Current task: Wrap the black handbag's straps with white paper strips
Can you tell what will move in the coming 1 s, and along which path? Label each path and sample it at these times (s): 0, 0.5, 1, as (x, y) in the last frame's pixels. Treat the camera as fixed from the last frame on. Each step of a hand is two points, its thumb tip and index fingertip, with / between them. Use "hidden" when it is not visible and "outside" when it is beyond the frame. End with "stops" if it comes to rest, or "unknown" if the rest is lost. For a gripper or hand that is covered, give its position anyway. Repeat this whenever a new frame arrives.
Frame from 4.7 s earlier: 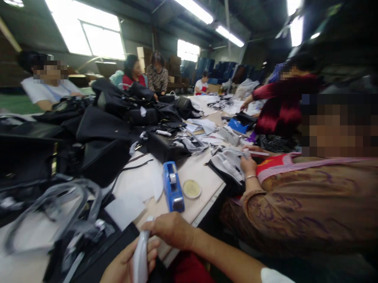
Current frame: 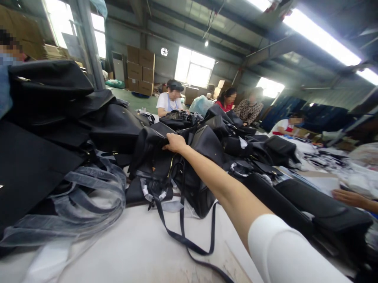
black handbag with buckles and long straps: (152, 161) (162, 164) hidden
right hand: (164, 148)/(167, 138) (177, 152)/(173, 150) unknown

